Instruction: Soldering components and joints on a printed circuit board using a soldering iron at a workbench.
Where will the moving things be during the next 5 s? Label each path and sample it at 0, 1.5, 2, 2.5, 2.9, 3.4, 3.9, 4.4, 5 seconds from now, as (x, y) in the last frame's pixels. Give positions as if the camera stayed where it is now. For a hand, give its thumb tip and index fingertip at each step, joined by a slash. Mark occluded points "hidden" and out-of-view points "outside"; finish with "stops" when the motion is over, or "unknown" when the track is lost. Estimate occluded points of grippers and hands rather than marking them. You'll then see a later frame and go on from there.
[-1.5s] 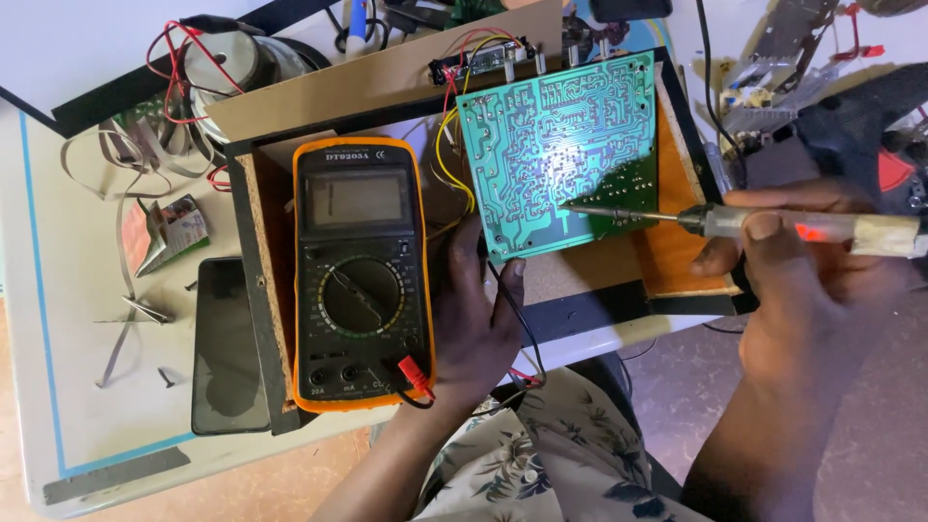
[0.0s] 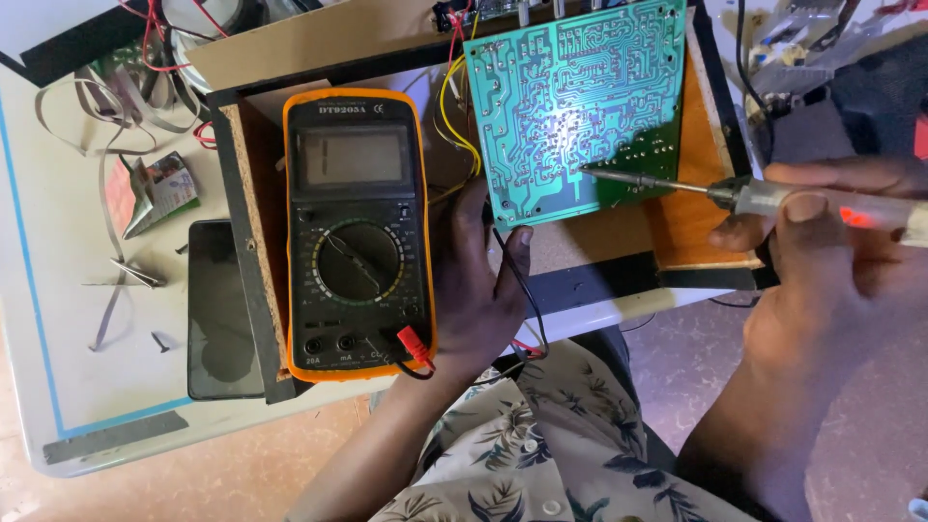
white-handled soldering iron: (768, 199) (785, 308) (919, 271) outside outside outside (833, 293) (786, 312) (810, 331)
left hand: (517, 229)/(488, 170) (525, 238)/(488, 176) (524, 236)/(488, 177) (531, 238)/(486, 187) (528, 238)/(487, 183) (533, 236)/(492, 180) (533, 244)/(492, 180) (560, 352)/(539, 276) (749, 356)/(765, 325)
right hand: (798, 183)/(794, 178) (751, 309)/(785, 277) outside outside outside outside (799, 293)/(797, 272) (743, 310)/(748, 283) (791, 334)/(793, 316)

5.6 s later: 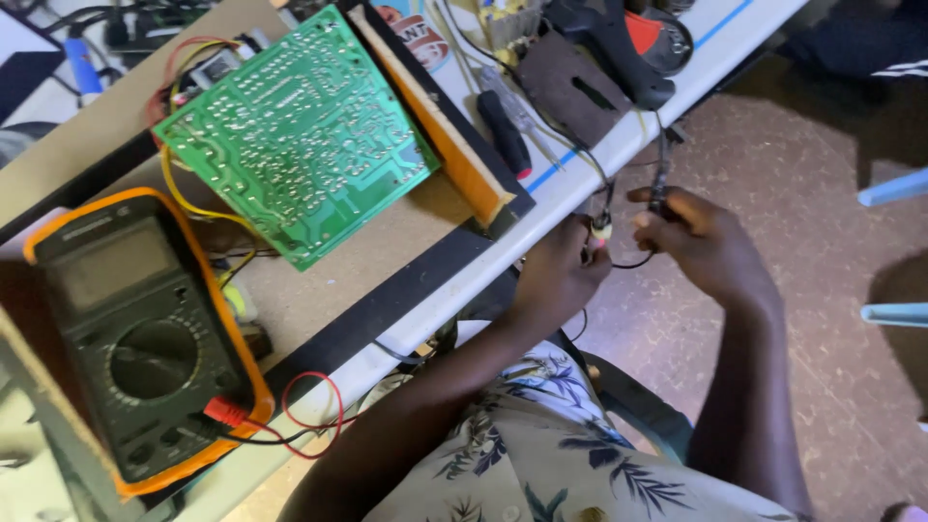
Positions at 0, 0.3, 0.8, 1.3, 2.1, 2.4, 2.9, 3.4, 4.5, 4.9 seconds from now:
white-handled soldering iron: (599, 239) (606, 241) (638, 224) (696, 167) (447, 211) (455, 216) (463, 210) (478, 200) (448, 201) (439, 201)
left hand: (608, 250)/(590, 252) (613, 249)/(596, 254) (611, 258)/(628, 198) (294, 348)/(306, 316) (282, 288)/(217, 251) (276, 304)/(217, 262) (279, 304)/(218, 262) (279, 308)/(219, 271) (276, 307)/(213, 272) (278, 305)/(216, 262)
right hand: (640, 218)/(633, 197) (666, 208)/(655, 189) (626, 244)/(628, 226) (764, 163)/(736, 130) (461, 193)/(479, 181) (464, 206)/(487, 189) (477, 203)/(505, 188) (507, 209)/(530, 174) (471, 206)/(488, 171) (458, 207)/(477, 170)

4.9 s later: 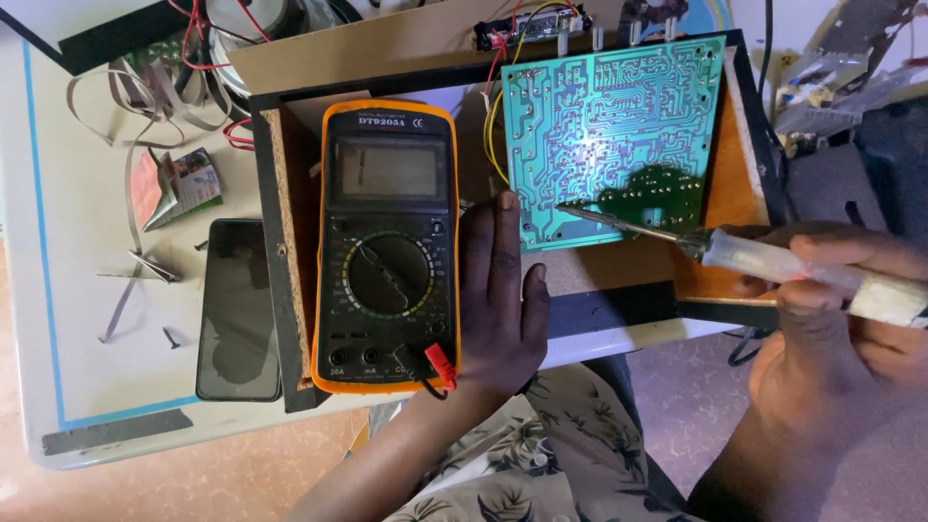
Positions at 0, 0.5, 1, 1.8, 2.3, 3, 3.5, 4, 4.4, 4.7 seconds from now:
left hand: (536, 269)/(509, 203) (538, 272)/(511, 202) (537, 272)/(515, 201) (526, 274)/(510, 209) (517, 278)/(507, 211) (533, 274)/(513, 206) stops
right hand: (787, 278)/(809, 249) (792, 276)/(808, 250) (793, 276)/(804, 249) (768, 278)/(791, 262) (776, 280)/(798, 253) (790, 279)/(814, 259) (787, 282)/(803, 253) (788, 282)/(811, 261) (787, 282)/(806, 254) (786, 281)/(805, 253)

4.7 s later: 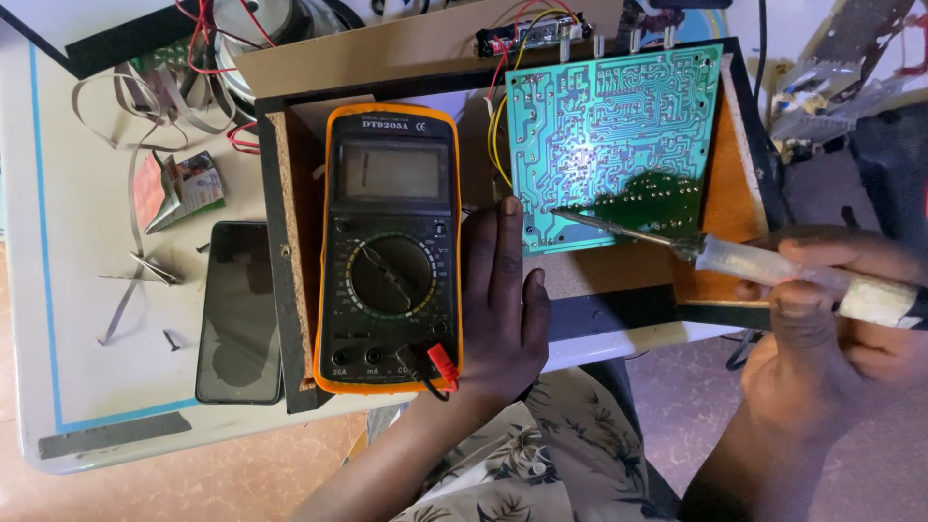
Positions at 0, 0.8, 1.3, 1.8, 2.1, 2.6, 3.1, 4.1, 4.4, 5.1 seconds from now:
white-handled soldering iron: (741, 261) (726, 274) (726, 274) (728, 271) (728, 270) (741, 275) (737, 269) stops
right hand: (783, 280)/(801, 254) (765, 279)/(777, 256) (760, 273)/(768, 255) (760, 268)/(766, 253) (757, 269)/(765, 254) (788, 271)/(793, 261) (781, 269)/(787, 254) (790, 270)/(796, 255) stops

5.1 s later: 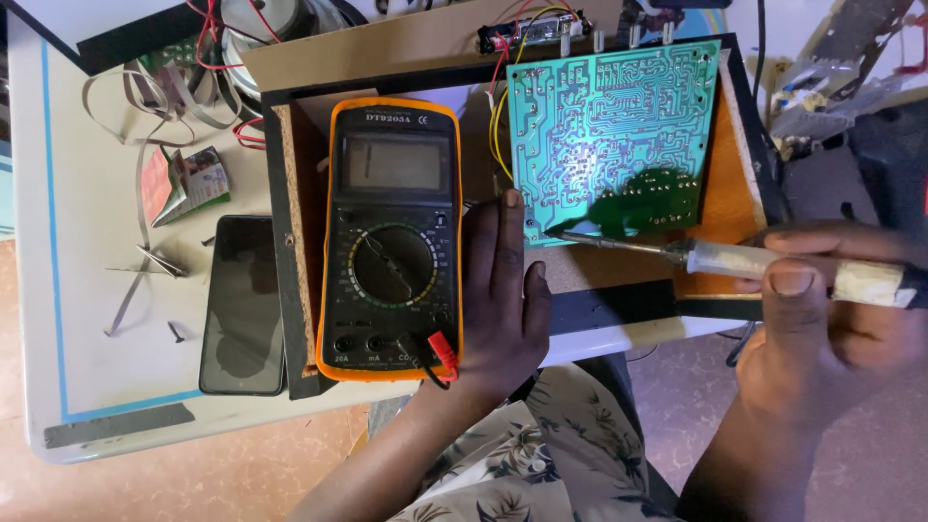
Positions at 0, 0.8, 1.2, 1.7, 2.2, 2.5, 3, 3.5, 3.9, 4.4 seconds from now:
right hand: (782, 261)/(791, 245) (797, 261)/(795, 252) (813, 265)/(802, 253) (804, 265)/(798, 251) (786, 268)/(793, 262) (777, 265)/(799, 262) (766, 271)/(793, 259) (773, 267)/(789, 256) (779, 268)/(791, 257) (774, 271)/(783, 257)

